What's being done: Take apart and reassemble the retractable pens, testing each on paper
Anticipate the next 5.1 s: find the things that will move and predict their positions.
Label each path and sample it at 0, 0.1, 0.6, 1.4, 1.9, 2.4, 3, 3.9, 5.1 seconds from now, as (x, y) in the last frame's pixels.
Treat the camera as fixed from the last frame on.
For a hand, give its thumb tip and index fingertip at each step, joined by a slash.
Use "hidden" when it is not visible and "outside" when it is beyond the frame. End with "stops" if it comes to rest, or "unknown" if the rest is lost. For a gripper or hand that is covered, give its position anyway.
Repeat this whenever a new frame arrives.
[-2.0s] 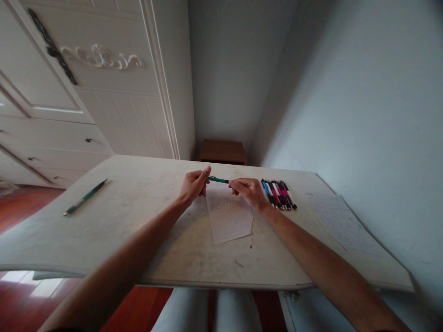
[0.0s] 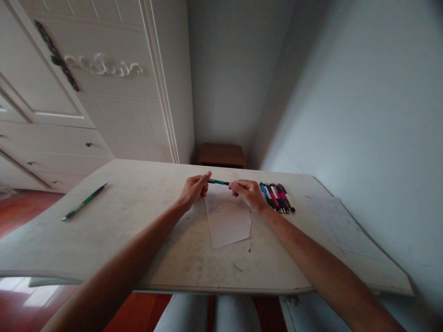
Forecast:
green pen barrel: (216, 182) (215, 182) (218, 179) (208, 185) (205, 190) (208, 191) (202, 205) (204, 205) (205, 208)
black pen grip section: (229, 184) (228, 185) (231, 182) (228, 187) (234, 192) (238, 191) (236, 191) (238, 188) (235, 193)
thin ink refill: hidden hidden hidden (220, 187) (222, 194) stops
left hand: (211, 172)/(205, 189) (210, 172)/(202, 191) (217, 179)/(212, 183) (208, 173)/(203, 180) (210, 183)/(205, 181) (212, 184)/(208, 183) (215, 197)/(215, 199) (214, 195)/(213, 197) (217, 198)/(216, 200)
right hand: (231, 184)/(230, 191) (231, 185)/(230, 192) (232, 182)/(232, 189) (231, 188)/(232, 194) (236, 193)/(241, 199) (241, 192)/(245, 198) (238, 191)/(242, 198) (240, 191)/(236, 188) (237, 194)/(231, 194)

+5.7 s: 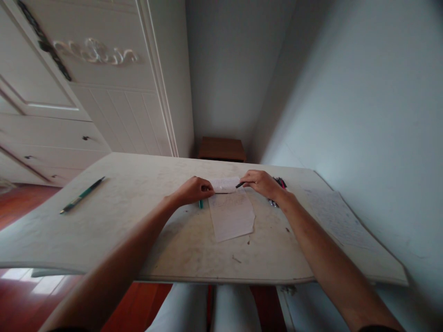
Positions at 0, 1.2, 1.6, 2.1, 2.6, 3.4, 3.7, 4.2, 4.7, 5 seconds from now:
green pen barrel: (201, 201) (208, 184) (208, 183) (208, 183) (208, 183) (209, 181) (211, 188) (213, 190) (205, 182) (199, 183)
left hand: (213, 192)/(211, 195) (205, 182)/(208, 175) (206, 179)/(208, 175) (201, 174)/(205, 172) (207, 184)/(209, 184) (206, 186)/(213, 184) (206, 191)/(215, 191) (217, 192)/(222, 191) (209, 184)/(212, 185) (207, 186)/(206, 188)
right hand: (242, 184)/(237, 185) (247, 178)/(247, 184) (250, 166)/(252, 178) (253, 165)/(255, 176) (245, 178)/(245, 176) (228, 193)/(226, 192) (227, 195)/(225, 196) (226, 195)/(225, 197) (230, 194)/(229, 195) (230, 192)/(227, 191)

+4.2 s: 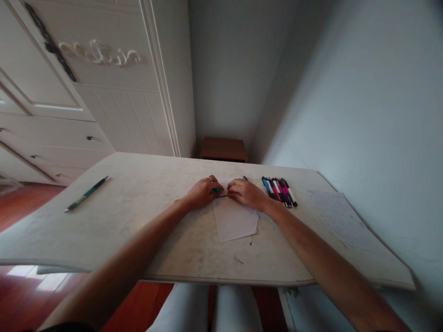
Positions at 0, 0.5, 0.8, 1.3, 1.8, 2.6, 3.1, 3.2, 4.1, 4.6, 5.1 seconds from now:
green pen barrel: (215, 190) (207, 182) (201, 183) (197, 188) (199, 191) (201, 192) (200, 187) (198, 180) stops
thin ink refill: (222, 196) (220, 196) (221, 196) (221, 196) (221, 197) (218, 197) (220, 193) (223, 188) (228, 182) stops
left hand: (219, 192)/(224, 191) (211, 184)/(214, 185) (209, 186)/(208, 188) (204, 195)/(204, 198) (206, 199)/(206, 201) (205, 199)/(207, 202) (207, 194)/(208, 196) (207, 186)/(207, 188) (210, 181)/(209, 186) (213, 183)/(210, 187) (215, 182)/(212, 183)
right hand: (228, 195)/(227, 197) (232, 194)/(231, 196) (232, 192)/(229, 192) (237, 194)/(235, 195) (234, 194)/(233, 196) (225, 196)/(226, 198) (227, 191)/(227, 192) (232, 186)/(232, 188) (239, 180)/(238, 183) stops

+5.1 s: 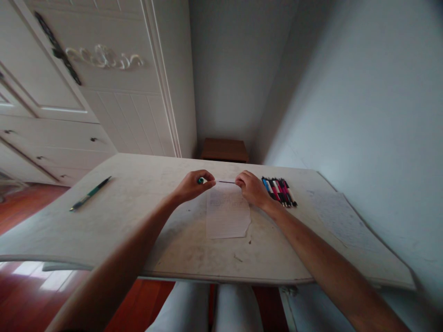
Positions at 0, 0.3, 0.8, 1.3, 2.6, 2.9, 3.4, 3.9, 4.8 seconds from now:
green pen barrel: (201, 180) (201, 181) (204, 175) (206, 178) (213, 187) stops
left hand: (215, 182)/(212, 183) (214, 185)/(213, 178) (204, 179)/(208, 178) (206, 180)/(211, 178) (215, 188)/(219, 185) stops
right hand: (238, 181)/(237, 185) (238, 181)/(237, 185) (240, 180)/(239, 183) (241, 178)/(239, 182) (232, 183)/(231, 187) (232, 183)/(232, 185) (233, 181)/(233, 184) (228, 184)/(228, 187) (248, 174)/(248, 174)

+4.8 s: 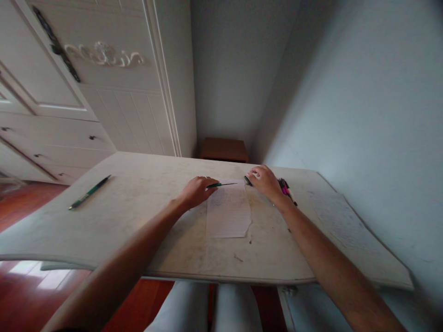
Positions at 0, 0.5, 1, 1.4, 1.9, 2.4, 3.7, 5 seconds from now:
black pen grip section: (247, 180) (246, 179) (245, 178) (242, 173) (251, 182) (243, 178) (233, 187) (234, 182)
left hand: (217, 188)/(219, 185) (217, 188)/(220, 185) (216, 188)/(219, 186) (216, 188)/(219, 186) (216, 188)/(218, 185) (214, 186)/(216, 185) (219, 191)/(223, 190) (221, 184)/(220, 171)
right hand: (249, 174)/(249, 174) (249, 180)/(248, 182) (250, 179)/(248, 180) (250, 179)/(240, 169) (251, 185)/(248, 185) (239, 181)/(240, 180) (228, 191)/(226, 189) (230, 183)/(229, 184)

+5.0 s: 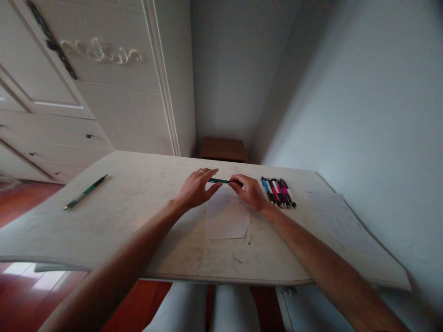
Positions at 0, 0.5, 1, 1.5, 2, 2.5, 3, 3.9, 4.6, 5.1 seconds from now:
left hand: (220, 184)/(220, 171) (219, 186)/(220, 170) (220, 185)/(219, 169) (219, 182)/(216, 168) (219, 183)/(220, 172) (218, 181)/(217, 175) (219, 183)/(217, 172) (218, 177)/(215, 187) (215, 176)/(215, 178) (217, 180)/(216, 177)

